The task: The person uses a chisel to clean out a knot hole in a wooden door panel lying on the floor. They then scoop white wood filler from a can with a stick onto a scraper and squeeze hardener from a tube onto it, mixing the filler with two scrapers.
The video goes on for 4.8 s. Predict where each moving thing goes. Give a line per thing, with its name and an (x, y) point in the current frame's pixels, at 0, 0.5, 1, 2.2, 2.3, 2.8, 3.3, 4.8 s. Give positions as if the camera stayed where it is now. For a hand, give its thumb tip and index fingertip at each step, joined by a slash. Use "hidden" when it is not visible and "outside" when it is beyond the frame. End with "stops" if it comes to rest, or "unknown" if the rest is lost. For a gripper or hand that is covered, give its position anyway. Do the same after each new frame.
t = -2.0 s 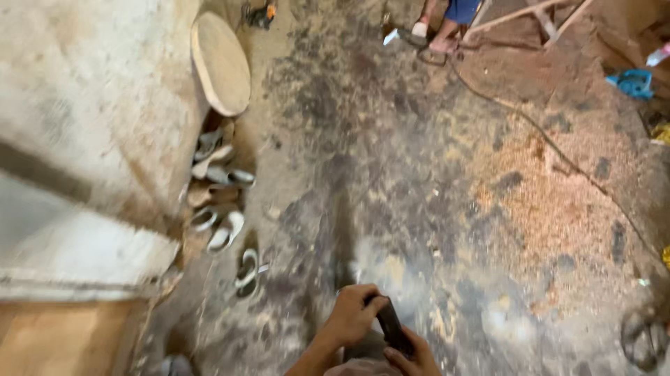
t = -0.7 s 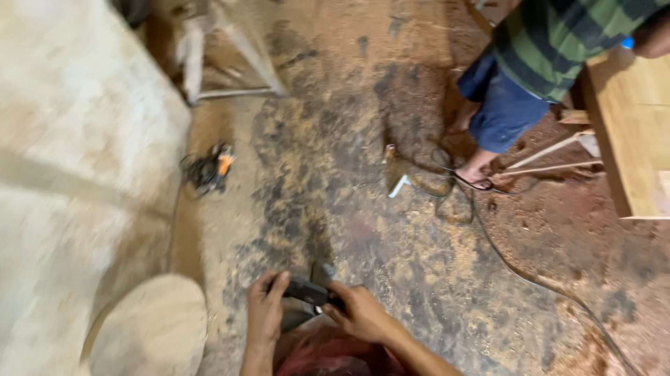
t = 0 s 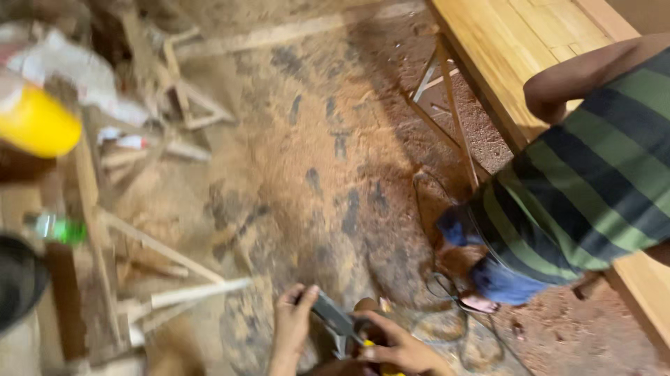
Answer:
wide chisel with yellow and black handle: (348, 330) (327, 116) (335, 14) outside outside outside outside outside
left hand: (314, 290)/(313, 295) (277, 128)/(280, 132) (318, 8)/(321, 12) outside outside outside outside outside
right hand: (367, 358)/(351, 326) (349, 128)/(336, 125) (338, 17)/(335, 25) outside outside outside outside outside

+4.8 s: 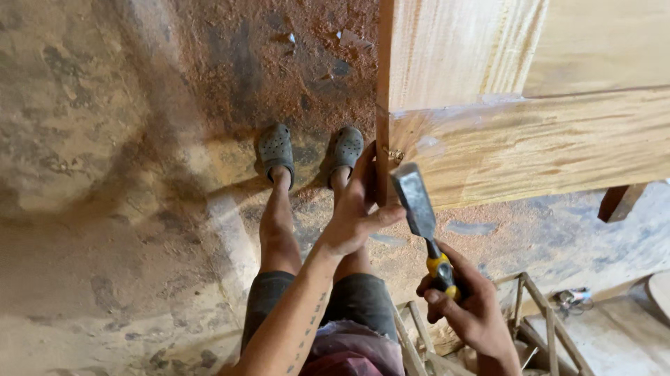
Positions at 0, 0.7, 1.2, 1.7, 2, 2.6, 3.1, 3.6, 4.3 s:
wide chisel with yellow and black handle: (430, 242) (442, 248) (392, 227) (473, 255) (477, 236) (475, 221) (505, 208) (458, 206) (505, 238)
left hand: (399, 205)/(376, 142) (407, 192)/(378, 148) (378, 182)/(374, 151) (414, 167)/(381, 131) (315, 94)/(322, 93) (435, 185)/(402, 141) (451, 203)/(404, 166) (423, 228)/(391, 175) (352, 165)/(362, 172)
right hand: (430, 292)/(436, 245) (470, 288)/(436, 264) (394, 266)/(393, 233) (469, 295)/(466, 270) (471, 284)/(469, 260) (500, 270)/(497, 222) (561, 266)/(525, 213) (480, 228)/(460, 195) (500, 286)/(495, 251)

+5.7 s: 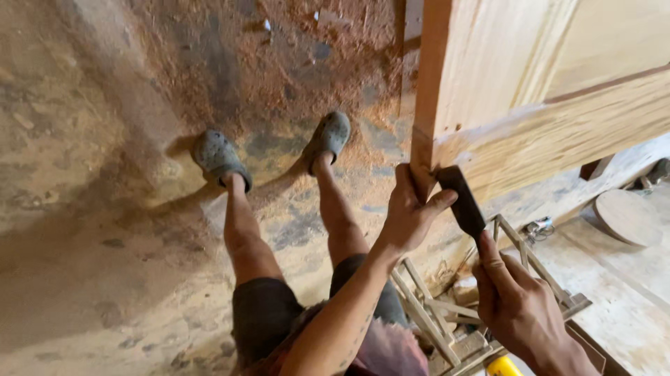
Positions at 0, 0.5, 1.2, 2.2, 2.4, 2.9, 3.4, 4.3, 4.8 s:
wide chisel with yellow and black handle: (475, 230) (479, 181) (473, 228) (303, 215) (321, 187) (328, 156) (293, 150) (228, 139) (251, 86)
left hand: (452, 191)/(424, 174) (456, 190)/(417, 158) (387, 162)/(373, 150) (375, 211)/(366, 192) (364, 191)/(366, 178) (352, 169)/(355, 155) (345, 172)/(349, 154) (336, 133)/(373, 137) (378, 133)/(406, 137)
right hand: (481, 272)/(484, 231) (494, 197)/(488, 178) (457, 245)/(453, 227) (300, 240)/(309, 216) (312, 209)/(316, 187) (311, 174)/(328, 168) (277, 176)/(288, 154) (234, 143)/(227, 156) (240, 84)/(259, 94)

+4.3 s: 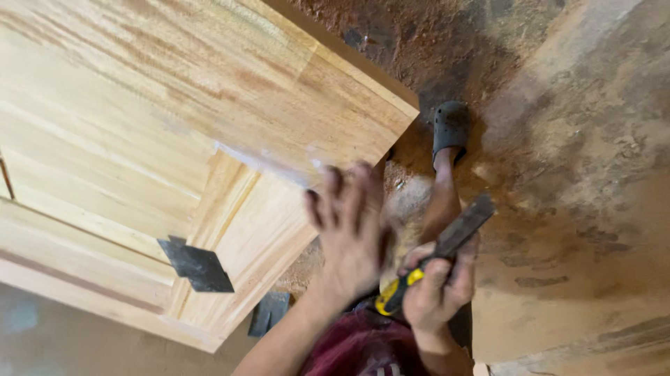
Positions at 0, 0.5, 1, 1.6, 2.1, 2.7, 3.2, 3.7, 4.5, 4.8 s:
wide chisel with yellow and black handle: (438, 254) (404, 224) (361, 208) (366, 224) (359, 225) (354, 207) (366, 209) (367, 224) (405, 227) (432, 209)
left hand: (388, 218)/(367, 176) (362, 205)/(342, 175) (371, 215)/(324, 157) (378, 234)/(317, 169) (362, 237)/(316, 162) (364, 216)/(331, 164) (370, 211)/(330, 168) (368, 229)/(326, 185) (379, 202)/(351, 159) (374, 218)/(364, 197)
right hand: (435, 262)/(458, 225) (405, 241)/(407, 204) (365, 225)/(368, 186) (373, 243)/(364, 210) (380, 226)/(364, 193) (357, 226)/(363, 187) (368, 223)/(368, 187) (364, 245)/(368, 202) (422, 211)/(403, 208) (425, 213)/(437, 192)

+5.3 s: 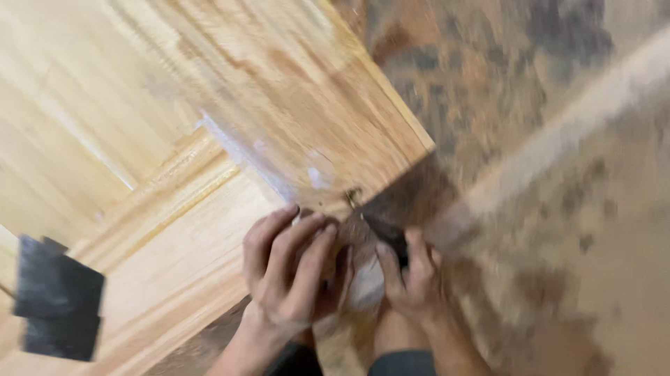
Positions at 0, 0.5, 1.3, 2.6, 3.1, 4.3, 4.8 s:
wide chisel with yellow and black handle: (393, 240) (388, 167) (382, 165) (395, 206) (405, 193) (365, 187) (374, 180)
left hand: (344, 232)/(333, 215) (364, 209)/(321, 175) (351, 200)/(315, 184) (333, 174)/(328, 157) (352, 199)/(334, 186) (296, 193)/(273, 186) (294, 193)/(281, 190)
right hand: (383, 245)/(396, 233) (379, 178)/(384, 168) (376, 176)/(381, 164) (383, 201)/(388, 184) (383, 196)/(391, 171) (365, 195)/(369, 171) (370, 194)/(356, 181)

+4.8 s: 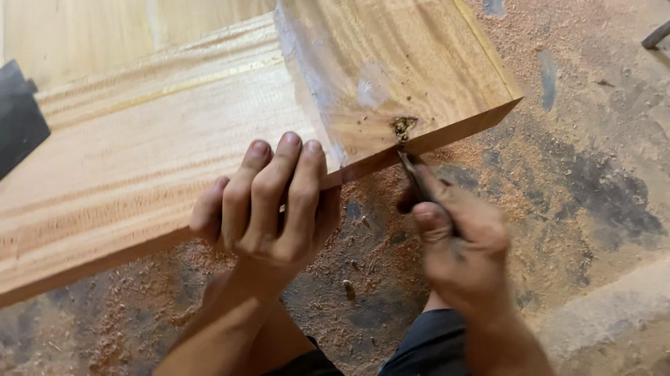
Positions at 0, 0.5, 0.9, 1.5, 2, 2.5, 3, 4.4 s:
wide chisel with yellow and black handle: (421, 190) (391, 219) (427, 232) (431, 194) (430, 194) (437, 192) (434, 190) outside
left hand: (325, 162)/(314, 149) (319, 164)/(314, 154) (330, 157)/(325, 143) (335, 160)/(333, 145) (345, 164)/(338, 148) (336, 163)/(339, 149) (334, 173)/(334, 155) (377, 217)/(375, 172)
right hand: (413, 203)/(396, 192) (407, 212)/(391, 168) (410, 217)/(423, 193) (417, 186)/(420, 172) (414, 188)/(424, 177) (422, 189)/(433, 173) (416, 193)/(436, 184) (415, 343)/(413, 344)

